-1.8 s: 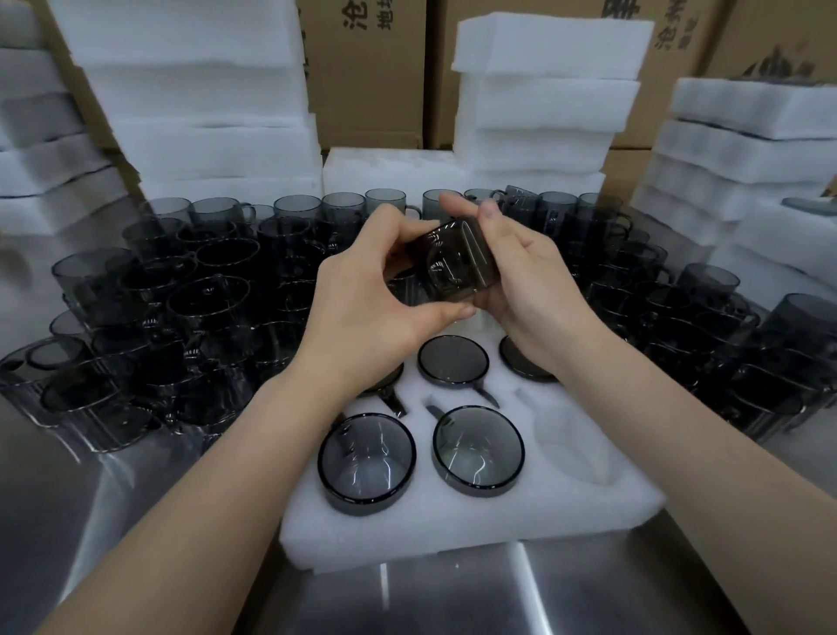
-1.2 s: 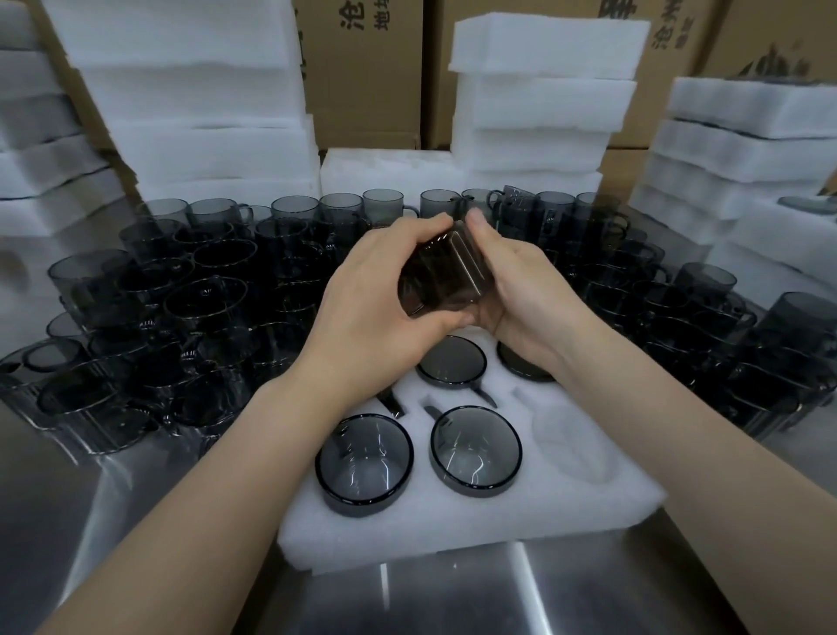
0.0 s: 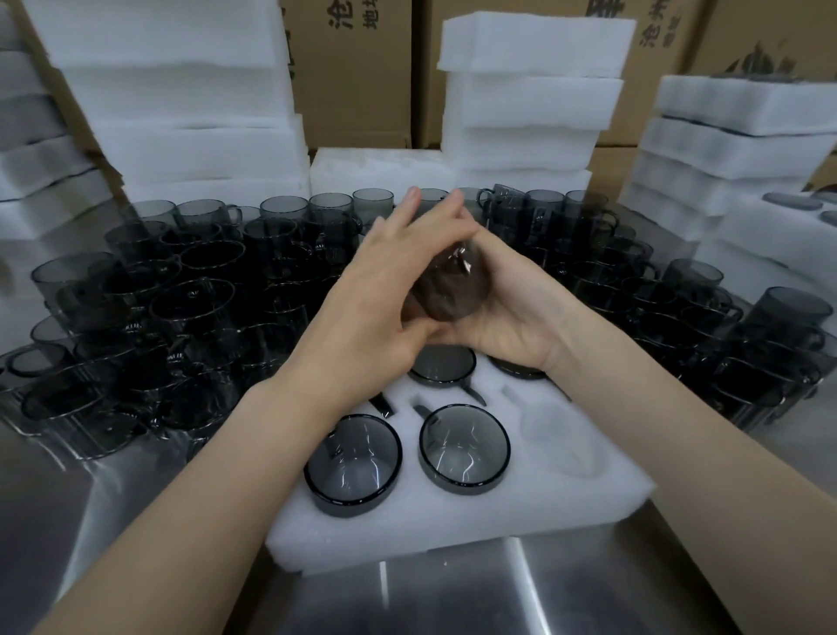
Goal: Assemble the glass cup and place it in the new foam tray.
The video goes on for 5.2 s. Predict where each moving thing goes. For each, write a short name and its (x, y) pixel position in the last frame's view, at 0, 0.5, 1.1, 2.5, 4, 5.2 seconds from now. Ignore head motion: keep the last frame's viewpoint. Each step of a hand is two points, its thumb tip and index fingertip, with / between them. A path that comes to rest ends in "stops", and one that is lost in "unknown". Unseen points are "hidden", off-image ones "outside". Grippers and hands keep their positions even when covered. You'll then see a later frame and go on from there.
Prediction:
smoky glass cup: (449, 280) (440, 279) (440, 279) (424, 268) (555, 396) hidden
left hand: (433, 320)/(467, 213) (465, 325)/(438, 203) (456, 313)/(445, 218) (447, 295)/(416, 212) (446, 336)/(435, 346) (439, 329)/(432, 341)
right hand: (447, 212)/(391, 238) (446, 213)/(417, 247) (434, 235)/(406, 235) (437, 234)/(413, 245) (547, 415)/(494, 348) (452, 364)/(444, 292)

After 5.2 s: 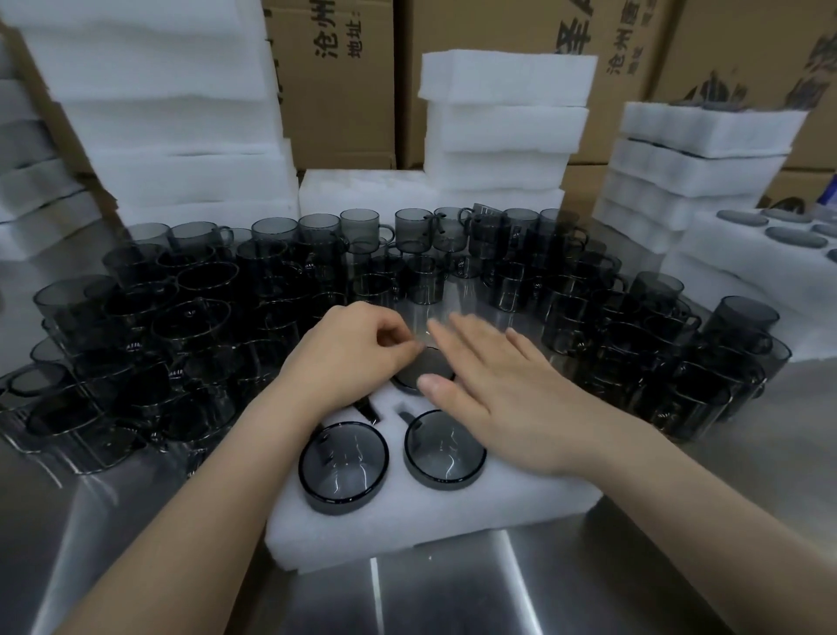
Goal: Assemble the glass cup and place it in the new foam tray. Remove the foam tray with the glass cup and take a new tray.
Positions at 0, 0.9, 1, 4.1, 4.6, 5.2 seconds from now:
white foam tray filled with cups: (434, 465) (447, 445) (446, 445) hidden hidden (768, 194)
white six-slot foam tray: (507, 79) (507, 79) (507, 79) (507, 79) (482, 154) (433, 300)
left hand: (422, 342)/(416, 353) (418, 567)/(358, 397) (422, 573)/(352, 409) unknown
right hand: (432, 374)/(425, 308) (470, 421)/(428, 351) (465, 351)/(458, 310) unknown

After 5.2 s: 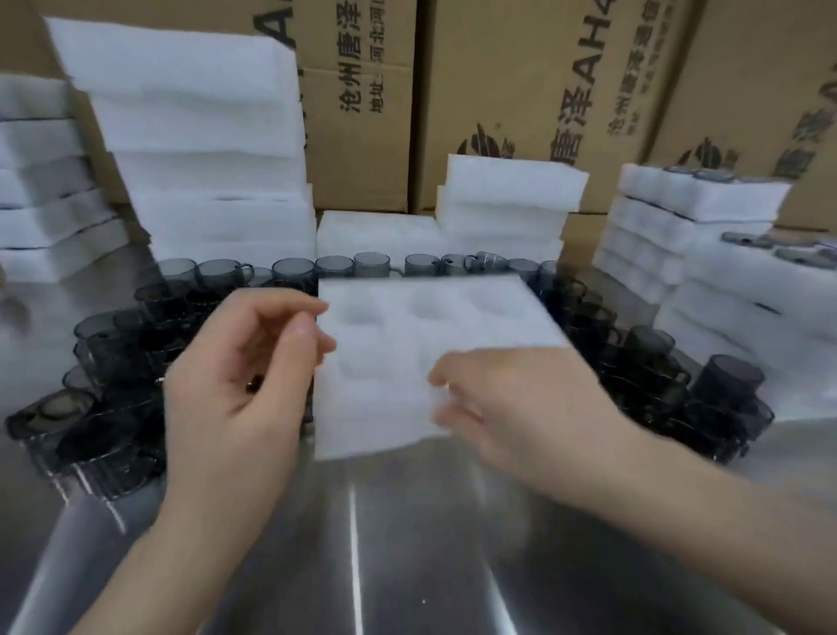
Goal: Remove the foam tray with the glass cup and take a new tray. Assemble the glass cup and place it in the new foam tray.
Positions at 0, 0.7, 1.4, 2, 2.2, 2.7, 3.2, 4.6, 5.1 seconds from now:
white six-slot foam tray: (438, 356) (458, 469) (432, 497) stops
smoky glass cup: hidden hidden (534, 263) (388, 331) (400, 347) (388, 343) (401, 360) (403, 332) (400, 319)
left hand: (305, 321)/(330, 311) (443, 435)/(445, 388) (445, 447)/(433, 412) (421, 376)/(377, 291) (426, 386)/(404, 305) (418, 378)/(402, 326) (434, 391)/(418, 325) (410, 373)/(405, 315) (420, 349)/(396, 306)
right hand: (427, 400)/(427, 372) (489, 334)/(476, 338) (528, 275)/(538, 287) (363, 359)/(377, 307) (364, 347)/(408, 332) (407, 358)/(386, 325) (388, 311)/(425, 340) (416, 333)/(412, 304) (415, 298)/(395, 286)

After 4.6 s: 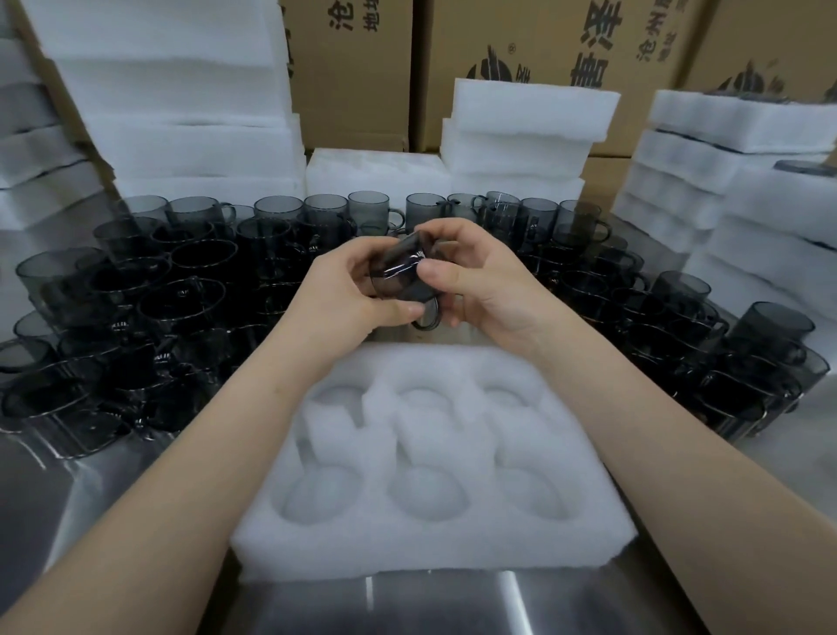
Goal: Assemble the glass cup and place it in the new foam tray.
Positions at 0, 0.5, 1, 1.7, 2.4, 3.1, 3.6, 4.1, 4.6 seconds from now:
smoky glass cup: (404, 271) (401, 256) (415, 273) (411, 260) (414, 272) (436, 252) (422, 262) (438, 260) (424, 275)
left hand: (413, 318)/(406, 253) (424, 291)/(396, 240) (433, 318)/(413, 255) (417, 297)/(391, 237) (450, 305)/(443, 224) (464, 288)/(430, 190) (446, 311)/(437, 218) (422, 305)/(436, 244) (437, 300)/(420, 210)
right hand: (419, 269)/(415, 238) (418, 232)/(394, 218) (418, 238)/(423, 238) (407, 273)/(417, 232) (410, 251)/(404, 217) (441, 215)/(401, 234) (436, 225)/(403, 242) (454, 211)/(407, 224) (437, 235)/(424, 239)

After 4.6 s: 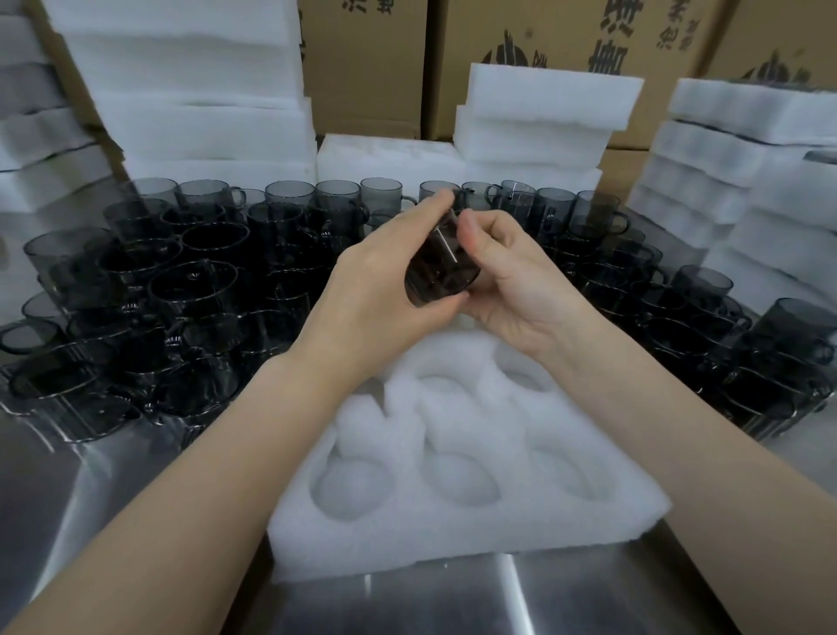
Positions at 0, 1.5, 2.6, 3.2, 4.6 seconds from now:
smoky glass cup: (441, 262) (427, 260) (423, 268) (348, 350) (371, 367)
left hand: (454, 287)/(439, 193) (451, 286)/(439, 228) (376, 301)/(431, 174) (335, 269)/(375, 258) (403, 331)/(407, 341)
right hand: (457, 219)/(441, 225) (479, 196)/(472, 247) (410, 258)/(404, 220) (318, 373)/(305, 322) (434, 265)/(403, 241)

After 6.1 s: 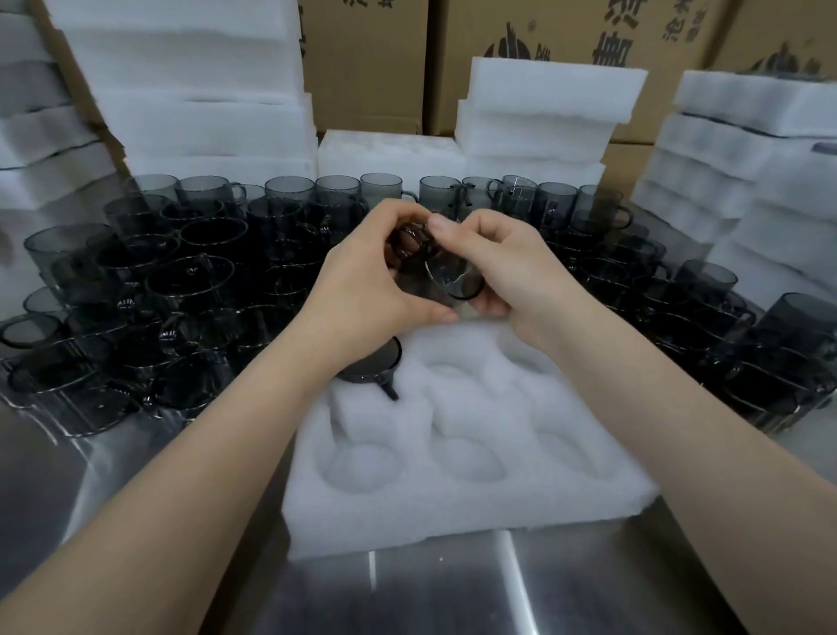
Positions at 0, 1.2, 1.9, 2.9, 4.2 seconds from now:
smoky glass cup: (442, 266) (424, 240) (434, 264) (418, 266) (427, 259)
left hand: (456, 317)/(432, 224) (432, 283)/(400, 214) (435, 318)/(428, 240) (410, 309)/(424, 230) (390, 297)/(436, 193)
right hand: (429, 217)/(462, 246) (443, 219)/(421, 215) (448, 211)/(467, 241) (444, 223)/(436, 223) (450, 200)/(484, 267)

